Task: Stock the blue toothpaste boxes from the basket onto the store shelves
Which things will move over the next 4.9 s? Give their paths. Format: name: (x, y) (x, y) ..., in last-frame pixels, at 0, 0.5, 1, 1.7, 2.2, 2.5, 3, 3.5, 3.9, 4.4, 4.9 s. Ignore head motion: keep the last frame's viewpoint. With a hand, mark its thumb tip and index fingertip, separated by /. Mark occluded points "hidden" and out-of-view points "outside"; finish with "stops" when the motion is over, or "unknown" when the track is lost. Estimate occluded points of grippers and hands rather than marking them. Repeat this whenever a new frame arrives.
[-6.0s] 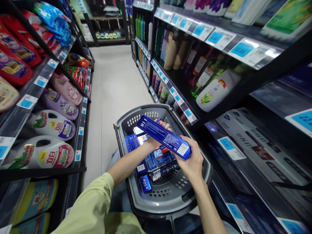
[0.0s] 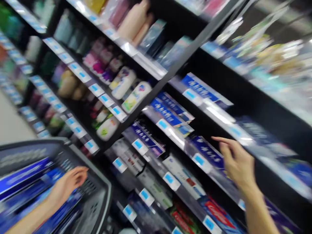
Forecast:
dark blue toothpaste box with pink patch: hidden (10, 187) (10, 187) (10, 187) (10, 187) (10, 187) (11, 185) (23, 167) (54, 167) (69, 168) (71, 165)
right hand: (214, 144)/(209, 140) (95, 212)/(104, 204) (81, 209)/(85, 217) (73, 230)/(76, 221) outside/(62, 228) outside/(61, 224) (57, 232)/(58, 221) (61, 223)/(61, 214) (58, 206)/(67, 184) (91, 169)/(79, 175) (93, 167)/(79, 175)

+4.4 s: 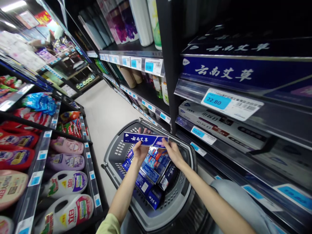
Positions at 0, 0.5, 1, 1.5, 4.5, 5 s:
left hand: (141, 140)/(143, 130) (139, 138)/(142, 130) (139, 136)/(140, 129) (140, 137)/(140, 129) (135, 135)/(146, 132) (135, 135)/(146, 132)
right hand: (163, 139)/(158, 142) (162, 138)/(157, 143) (159, 140)/(160, 138) (152, 157)/(153, 149) unknown

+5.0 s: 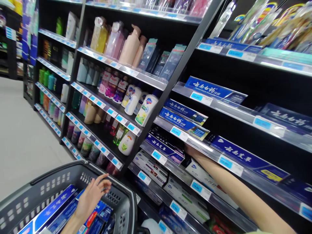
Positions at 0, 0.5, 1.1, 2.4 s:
left hand: (95, 178)/(108, 174) (96, 177)/(108, 175) (95, 178)/(109, 175) (100, 179)/(113, 182)

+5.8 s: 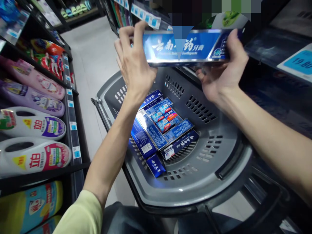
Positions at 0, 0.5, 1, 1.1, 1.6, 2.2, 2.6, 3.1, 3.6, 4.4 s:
bright blue Yunnan Baiyao toothpaste box: (186, 47) (188, 47) (188, 46) (190, 39) (166, 28) (163, 40) (162, 39) (154, 49) (137, 64) hidden
left hand: (152, 63)/(148, 25) (162, 94)/(168, 64) (166, 50)/(151, 15) (162, 40)/(148, 12) outside outside outside (96, 23)/(128, 13) (104, 60)/(110, 46) (103, 25)/(108, 1)
right hand: (229, 36)/(206, 42) (223, 39)/(200, 42) (248, 25)/(213, 42) (244, 29)/(215, 44) (204, 45)/(178, 80) (193, 56)/(172, 89) (194, 52)/(172, 83) (181, 69)/(193, 45) (167, 88)/(172, 70) unknown

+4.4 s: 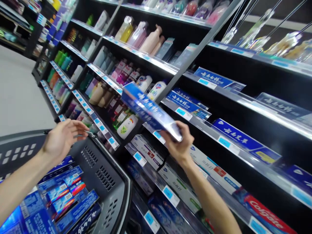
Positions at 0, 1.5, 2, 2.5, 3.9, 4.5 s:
dark blue toothpaste box with white lettering: (58, 168) (58, 168) hidden hidden hidden (90, 161)
left hand: (69, 122)/(83, 125) (75, 131)/(81, 141) (83, 150)/(86, 150) (89, 160)/(89, 158) (78, 152)/(78, 150) (85, 171)/(95, 151)

